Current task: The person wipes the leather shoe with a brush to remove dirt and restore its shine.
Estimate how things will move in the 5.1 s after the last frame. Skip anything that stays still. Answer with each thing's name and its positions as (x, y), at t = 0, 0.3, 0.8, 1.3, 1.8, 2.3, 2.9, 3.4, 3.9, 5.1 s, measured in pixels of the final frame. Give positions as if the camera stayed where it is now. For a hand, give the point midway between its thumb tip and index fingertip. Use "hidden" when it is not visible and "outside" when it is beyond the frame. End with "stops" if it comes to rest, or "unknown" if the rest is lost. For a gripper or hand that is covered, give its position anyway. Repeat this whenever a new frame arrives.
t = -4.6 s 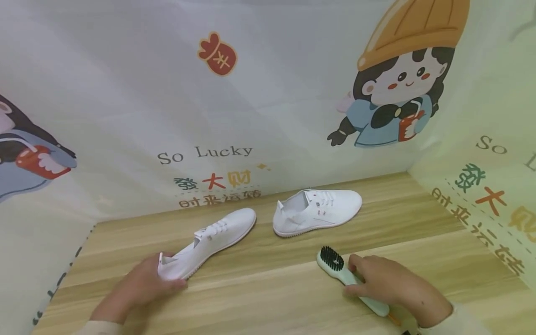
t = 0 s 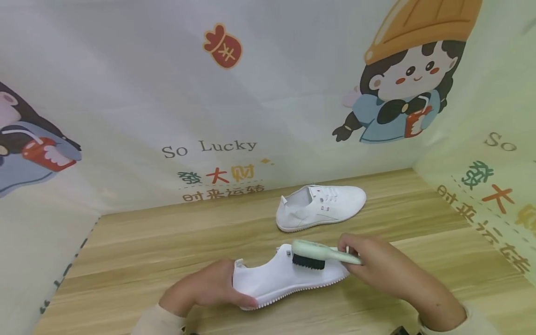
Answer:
white leather shoe: (286, 275) (289, 273) (289, 268) (291, 267) (289, 269) (290, 275) (289, 275) (285, 275) (289, 265) (293, 265)
pale green shoe brush: (326, 253) (326, 243) (330, 238) (328, 240) (326, 248) (326, 253) (319, 253) (300, 268) (275, 280) (287, 279)
left hand: (248, 285) (250, 268) (248, 259) (252, 262) (251, 265) (250, 283) (252, 281) (251, 278) (251, 282) (252, 282)
right hand: (329, 252) (322, 241) (323, 254) (323, 255) (325, 263) (327, 272) (309, 259) (293, 261) (267, 275) (280, 270)

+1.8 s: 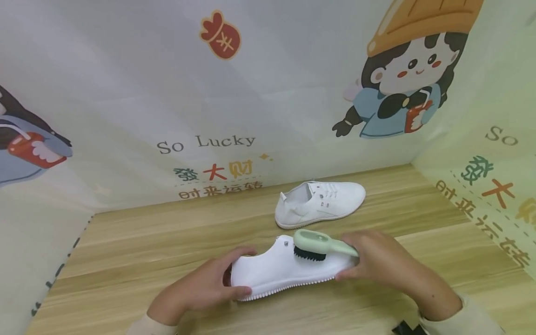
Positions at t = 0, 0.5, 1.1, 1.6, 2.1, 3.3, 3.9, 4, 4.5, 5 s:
pale green shoe brush: (327, 246) (327, 250) (320, 251) (301, 266) (275, 279) (288, 277) (279, 278) (280, 278) (291, 277) (303, 273)
left hand: (250, 263) (250, 281) stops
right hand: (326, 261) (328, 270) (310, 257) (294, 259) (267, 274) (280, 268) (271, 272) (272, 273) (282, 271) (295, 267)

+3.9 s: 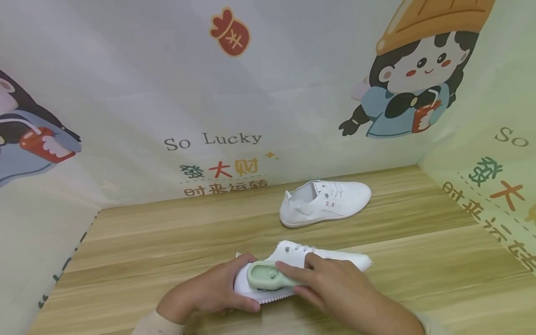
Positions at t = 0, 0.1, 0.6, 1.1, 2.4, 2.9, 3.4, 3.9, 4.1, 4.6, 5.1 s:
white leather shoe: (296, 260) (296, 259) (296, 260) (293, 262) (296, 260) (296, 260) (293, 262) (291, 267) stops
pale green shoe brush: (284, 276) (285, 276) (296, 275) (309, 272) (296, 274) (293, 276) (304, 274) (314, 271) (319, 269) (335, 264) (334, 265)
right hand: (276, 270) (277, 270) (287, 269) (300, 266) (287, 267) (283, 267) (293, 263) (306, 261) (311, 260) (325, 256) (324, 257)

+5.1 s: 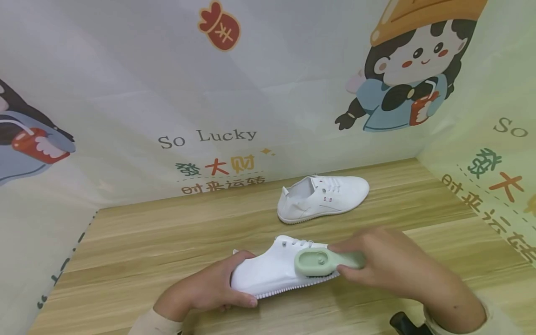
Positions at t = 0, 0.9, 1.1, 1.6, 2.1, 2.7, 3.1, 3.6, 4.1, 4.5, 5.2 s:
white leather shoe: (289, 266) (291, 258) (291, 256) (292, 256) (289, 264) (287, 265) (290, 261) (291, 257) (293, 256) (291, 257) (287, 266)
pale green shoe brush: (331, 261) (301, 271) (298, 272) (303, 268) (328, 261) (323, 260) (307, 266) (294, 271) (287, 273) (293, 269) (323, 256)
right hand: (320, 253) (292, 262) (289, 262) (293, 260) (318, 252) (315, 252) (298, 258) (285, 261) (283, 263) (290, 260) (318, 248)

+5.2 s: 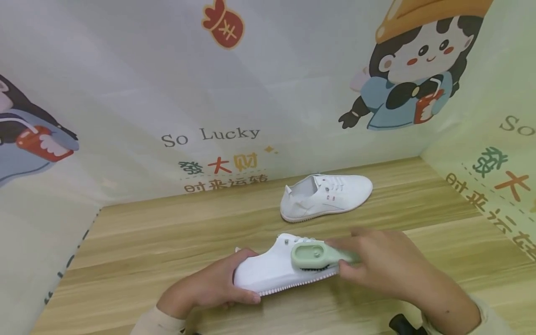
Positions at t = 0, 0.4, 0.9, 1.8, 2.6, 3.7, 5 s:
pale green shoe brush: (327, 255) (332, 252) (306, 265) (282, 274) (294, 268) (306, 263) (300, 266)
right hand: (321, 247) (325, 244) (302, 257) (280, 269) (292, 262) (303, 256) (298, 259)

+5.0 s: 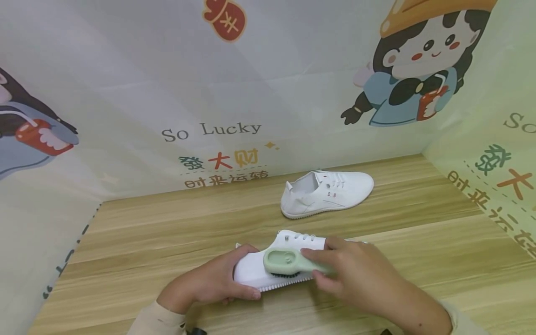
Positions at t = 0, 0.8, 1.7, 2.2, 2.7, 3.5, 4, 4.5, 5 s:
pale green shoe brush: (301, 262) (328, 249) (294, 268) (286, 270) (310, 259) (335, 245) (301, 261) (286, 268) (294, 265)
right hand: (299, 256) (325, 244) (293, 261) (286, 264) (309, 253) (331, 239) (299, 256) (284, 265) (292, 261)

